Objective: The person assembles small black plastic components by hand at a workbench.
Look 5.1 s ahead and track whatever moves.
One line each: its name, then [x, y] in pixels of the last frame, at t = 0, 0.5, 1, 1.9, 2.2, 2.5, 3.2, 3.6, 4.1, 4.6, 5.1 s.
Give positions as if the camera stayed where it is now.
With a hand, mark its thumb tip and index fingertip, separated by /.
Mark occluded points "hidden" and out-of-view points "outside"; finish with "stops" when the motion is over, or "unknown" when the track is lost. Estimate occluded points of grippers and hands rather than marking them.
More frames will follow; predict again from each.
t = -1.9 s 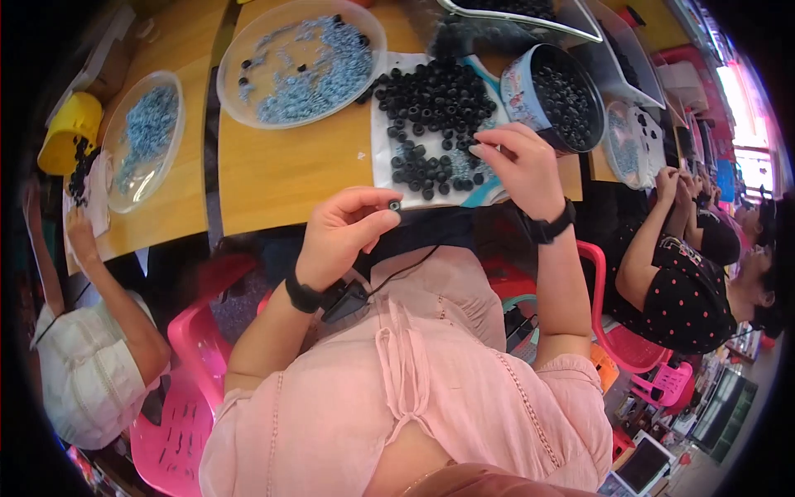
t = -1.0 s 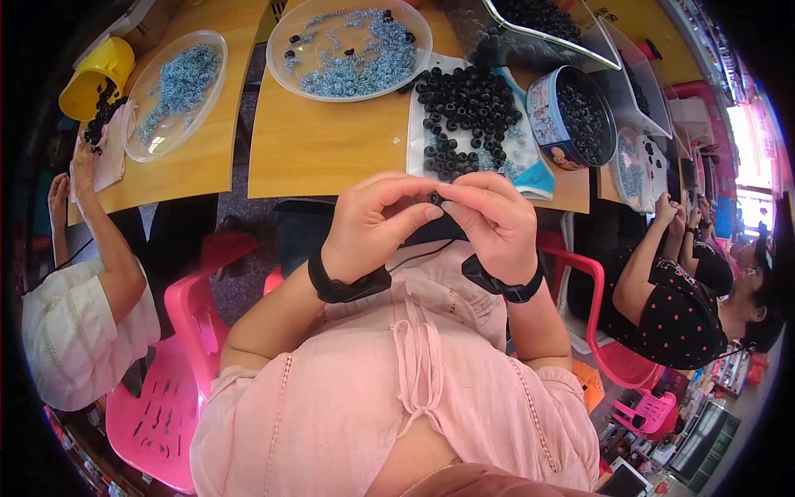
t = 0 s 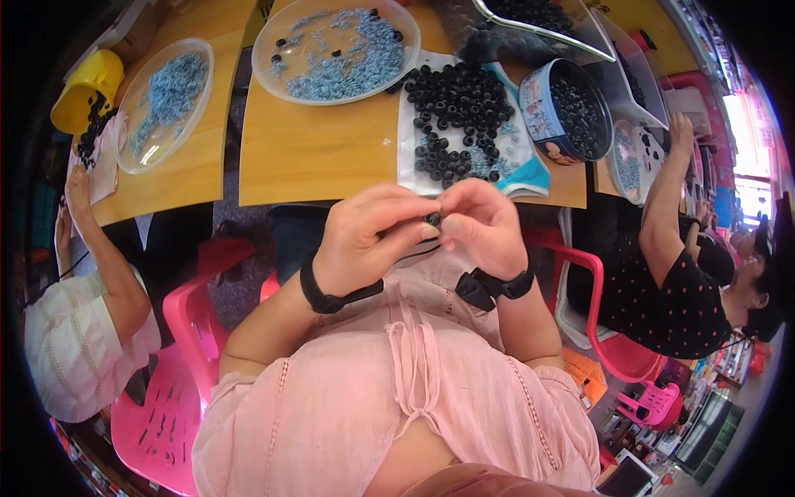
small black plastic ring: hidden hidden hidden [419, 165] [419, 182] [419, 199] [423, 192] hidden hidden hidden hidden
left hand: [425, 230]/[431, 206] [422, 235]/[430, 211] [412, 200]/[419, 184] [395, 174]/[405, 169] [415, 198]/[427, 194] [414, 204]/[421, 193] [420, 196]/[429, 183] [463, 158]/[471, 161] [512, 153]/[509, 149] [512, 152]/[507, 148] [508, 150]/[501, 149]
right hand: [447, 221]/[441, 207] [434, 225]/[427, 223] [546, 117]/[552, 104] [435, 168]/[427, 155] [438, 204]/[433, 190] [525, 151]/[523, 143] [521, 164]/[518, 157] [518, 156]/[517, 144] [525, 162]/[528, 147] [531, 148]/[512, 168] [522, 154]/[519, 154]

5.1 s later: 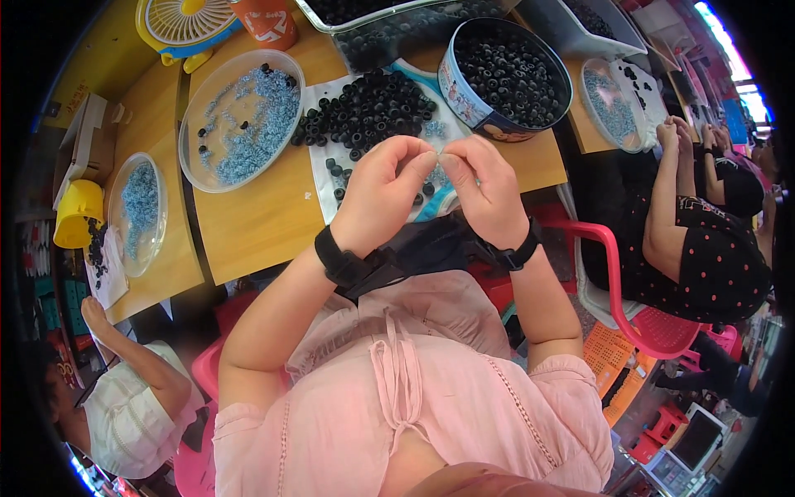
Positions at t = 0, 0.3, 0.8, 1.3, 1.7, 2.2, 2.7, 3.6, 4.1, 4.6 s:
small black plastic ring: hidden hidden hidden [374, 191] [361, 204] [356, 219] [358, 225] [361, 233] [350, 231] [338, 227]
left hand: [430, 158]/[427, 158] [430, 159]/[431, 163] [405, 157]/[429, 169] [359, 188]/[389, 161] [352, 211]/[369, 175] [350, 223]/[360, 178] [347, 239]/[362, 211] [351, 241]/[363, 220] [343, 242]/[351, 217] [334, 239]/[340, 212]
right hand: [446, 158]/[446, 157] [461, 155]/[462, 147] [438, 175]/[437, 164] [410, 195]/[405, 182] [380, 206]/[367, 195] [374, 221]/[359, 210] [370, 246]/[360, 232] [410, 145]/[411, 145] [408, 147]/[408, 143] [388, 162]/[386, 153]

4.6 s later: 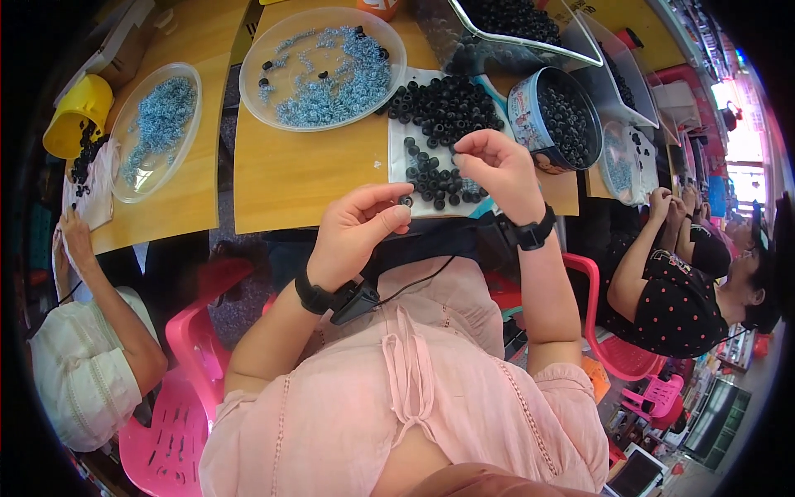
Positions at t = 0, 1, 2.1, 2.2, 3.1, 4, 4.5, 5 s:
small black plastic ring: [405, 201] [408, 207] [455, 185] hidden hidden hidden hidden hidden
small black plastic ring: hidden hidden hidden hidden hidden [464, 210] [435, 220] [425, 216]
left hand: [402, 211]/[408, 189] [402, 221]/[402, 194] [403, 228]/[409, 201] [397, 220]/[404, 194] [395, 210]/[406, 199] [463, 226]/[473, 201] [433, 229]/[440, 212] [422, 225]/[427, 207]
right hand: [463, 157]/[459, 149] [422, 211]/[422, 196] [474, 186]/[463, 179] [543, 144]/[539, 133] [502, 138]/[497, 130] [479, 205]/[464, 202] [486, 187]/[478, 184] [514, 154]/[509, 146]

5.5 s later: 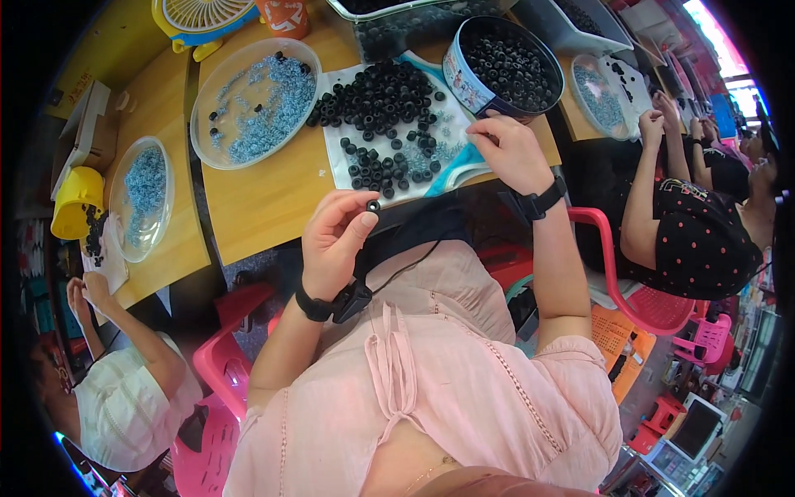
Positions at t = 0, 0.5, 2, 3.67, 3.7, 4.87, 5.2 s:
left hand: [373, 217]/[376, 197] [381, 216]/[383, 194] [378, 220]/[377, 196] [367, 218]/[376, 204] [367, 217]/[376, 203] [359, 214]/[355, 193] [361, 218]/[354, 195]
right hand: [475, 139]/[474, 131] [473, 146]/[469, 136] [392, 211]/[387, 201] [400, 119]/[397, 119] [401, 120]/[396, 119] [371, 199]/[363, 188] [375, 206]/[369, 194]

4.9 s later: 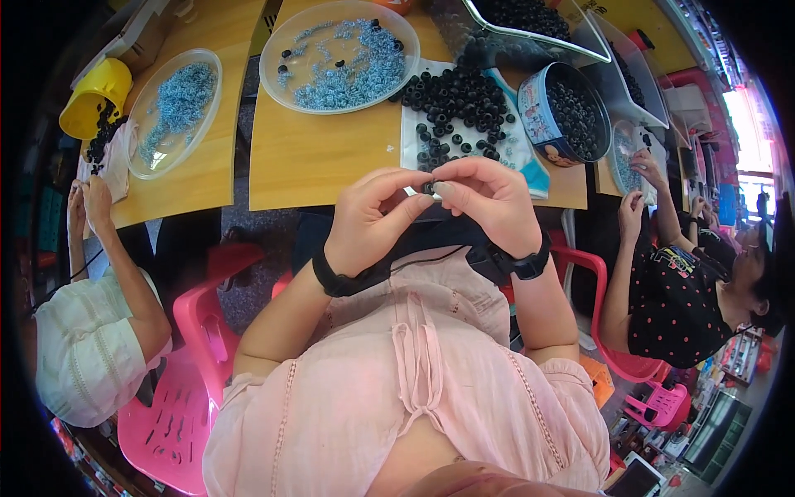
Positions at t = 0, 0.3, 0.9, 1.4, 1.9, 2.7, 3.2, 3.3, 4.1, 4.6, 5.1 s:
small black plastic ring: [429, 189] [428, 192] [435, 202] hidden hidden hidden [437, 198] [437, 199] [438, 207] [445, 212] [445, 216]
left hand: [424, 199]/[426, 178] [425, 203]/[427, 179] [428, 213]/[434, 190] [410, 218]/[433, 197] [419, 212]/[430, 196] [429, 210]/[433, 194] [434, 212]/[433, 193] [432, 212]/[432, 191] [429, 216]/[438, 194] [430, 221]/[440, 200] [428, 224]/[442, 204]
right hand: [444, 189]/[437, 176] [442, 196]/[441, 183] [452, 197]/[443, 190] [423, 210]/[413, 212] [431, 205]/[423, 200] [441, 198]/[435, 190] [455, 198]/[441, 191] [453, 200]/[442, 192] [455, 211]/[456, 198] [457, 219]/[459, 203] [459, 224]/[463, 212]

